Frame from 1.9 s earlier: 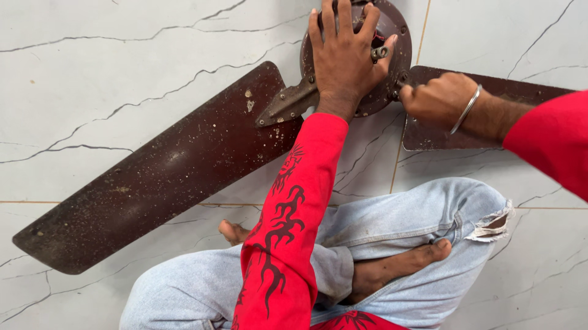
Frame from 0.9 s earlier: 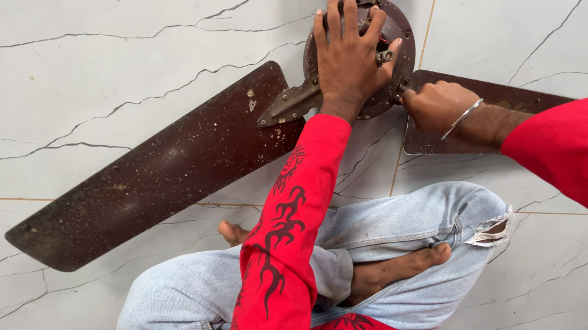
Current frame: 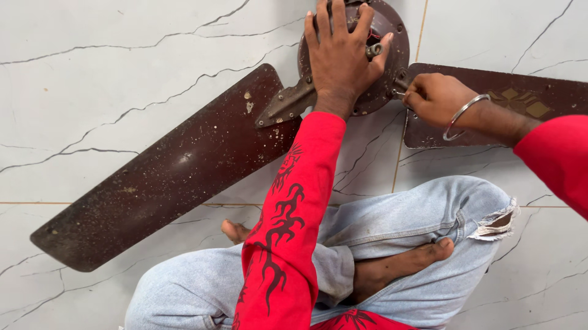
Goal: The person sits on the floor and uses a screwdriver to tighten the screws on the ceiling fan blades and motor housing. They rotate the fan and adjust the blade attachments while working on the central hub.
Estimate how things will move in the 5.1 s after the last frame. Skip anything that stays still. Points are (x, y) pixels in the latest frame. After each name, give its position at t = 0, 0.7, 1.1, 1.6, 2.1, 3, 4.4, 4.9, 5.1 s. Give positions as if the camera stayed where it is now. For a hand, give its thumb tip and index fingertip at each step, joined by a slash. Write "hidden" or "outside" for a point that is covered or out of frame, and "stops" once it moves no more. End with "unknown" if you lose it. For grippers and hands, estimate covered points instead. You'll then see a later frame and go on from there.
left hand: (386, 35)/(363, 7) (386, 31)/outside (387, 31)/outside (386, 29)/outside (389, 30)/outside (389, 30)/outside (388, 31)/outside (391, 32)/outside (390, 34)/outside
right hand: (409, 93)/(415, 100) (406, 94)/(414, 99) (403, 93)/(408, 101) (401, 87)/(406, 96) (416, 95)/(423, 88) (419, 94)/(419, 86) (416, 100)/(426, 98) (405, 92)/(419, 105) (405, 92)/(414, 110)

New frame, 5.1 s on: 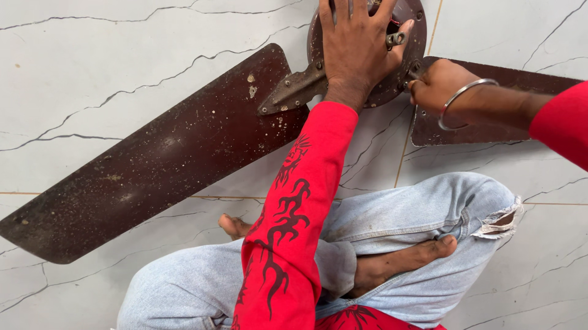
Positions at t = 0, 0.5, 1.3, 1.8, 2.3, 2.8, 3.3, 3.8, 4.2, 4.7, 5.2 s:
right hand: (413, 86)/(420, 105) (413, 85)/(415, 104) (413, 88)/(417, 107) (425, 97)/(435, 88) (420, 93)/(438, 87) (427, 94)/(440, 80) (439, 85)/(449, 81) (420, 94)/(434, 92) (414, 87)/(433, 101) (419, 83)/(427, 101) (414, 88)/(423, 98)

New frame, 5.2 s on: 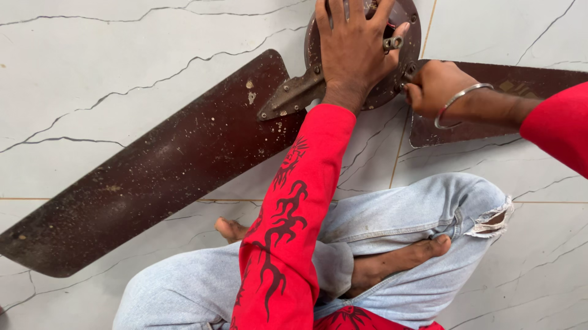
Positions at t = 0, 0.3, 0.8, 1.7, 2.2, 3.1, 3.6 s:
right hand: (405, 88)/(415, 98) (436, 106)/(434, 91) (414, 87)/(425, 92) (428, 98)/(433, 89) (413, 87)/(432, 100) (413, 85)/(417, 107) (415, 87)/(409, 105)

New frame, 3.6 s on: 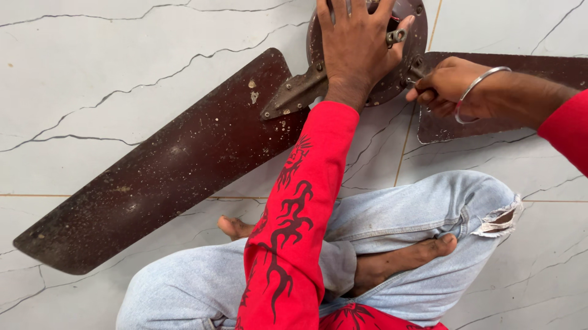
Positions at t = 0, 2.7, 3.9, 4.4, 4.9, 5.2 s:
right hand: (416, 83)/(410, 102) (428, 95)/(434, 84) (435, 76)/(449, 72) (416, 81)/(430, 90) (418, 83)/(429, 81) (428, 84)/(444, 79)

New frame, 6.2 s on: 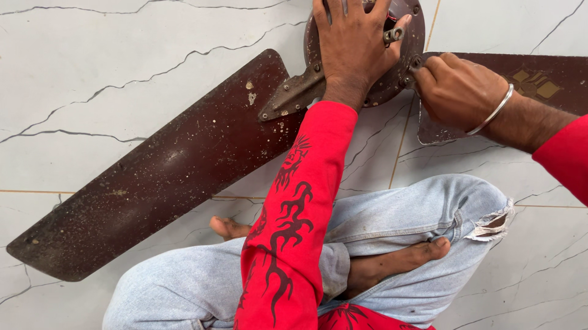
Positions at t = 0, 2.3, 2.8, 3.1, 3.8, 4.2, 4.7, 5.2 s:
brown ceiling fan: (364, 48) hidden (350, 45) stops
small screwdriver: hidden (419, 84) (442, 78) (428, 79) (416, 74) (411, 74) stops
right hand: (426, 91)/(430, 77) (416, 77)/(430, 102) (429, 81)/(426, 75) (422, 81)/(421, 81) (427, 82)/(416, 71) (423, 81)/(419, 69) (419, 79)/(422, 68) (405, 72)/(422, 83)

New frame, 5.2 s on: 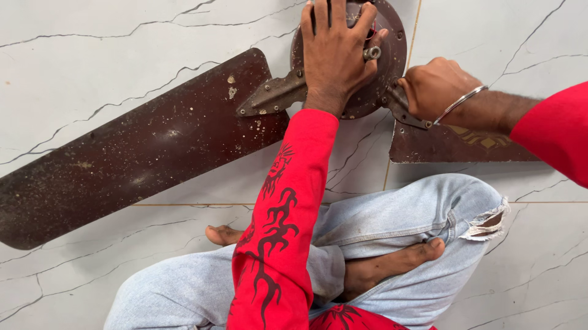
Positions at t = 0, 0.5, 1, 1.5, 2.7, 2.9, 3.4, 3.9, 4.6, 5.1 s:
small screwdriver: (407, 86) (407, 87) hidden hidden (412, 79) (406, 79) (408, 76) (422, 74) (457, 61) (448, 59)
left hand: (381, 29)/(366, 3) (380, 30)/outside (381, 31)/(366, 1) (378, 46)/(371, 5) (379, 32)/(364, 8) stops
right hand: (403, 82)/(419, 93) (406, 83)/(408, 99) (415, 93)/(426, 91) (410, 92)/(434, 90) (411, 75)/(422, 81) (407, 80)/(415, 78) (410, 81)/(412, 72) (415, 76)/(416, 72) (452, 61)/(462, 55) (441, 61)/(452, 51)

